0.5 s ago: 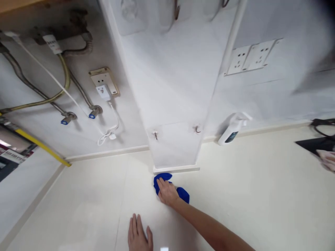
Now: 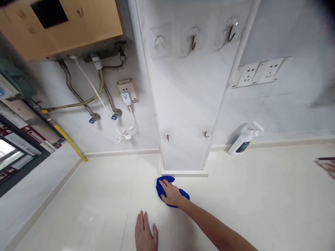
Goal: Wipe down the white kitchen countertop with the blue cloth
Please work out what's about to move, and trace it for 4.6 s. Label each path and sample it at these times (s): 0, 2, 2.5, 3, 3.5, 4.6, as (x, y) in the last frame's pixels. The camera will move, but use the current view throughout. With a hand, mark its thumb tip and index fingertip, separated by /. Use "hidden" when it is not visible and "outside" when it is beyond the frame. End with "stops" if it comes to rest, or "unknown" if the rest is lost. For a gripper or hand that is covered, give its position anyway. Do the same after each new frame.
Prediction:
blue cloth: (169, 190) (158, 159) (158, 162) (159, 178) (151, 205) (140, 178)
left hand: (151, 225)/(145, 212) (157, 160)/(158, 153) (157, 163)/(159, 158) (157, 185)/(161, 177) (149, 205)/(154, 193) (132, 172)/(138, 170)

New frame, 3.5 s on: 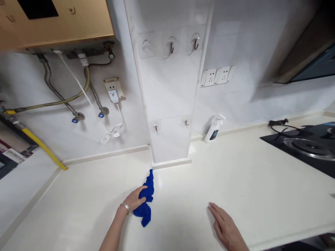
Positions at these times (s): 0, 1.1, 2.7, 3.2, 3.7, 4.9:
blue cloth: (145, 199) (133, 172) (143, 160) (142, 161) (143, 178) (147, 216)
left hand: (143, 198)/(147, 187) (125, 166)/(130, 165) (147, 156)/(147, 152) (146, 158)/(146, 154) (146, 178)/(148, 172) (150, 222)/(154, 207)

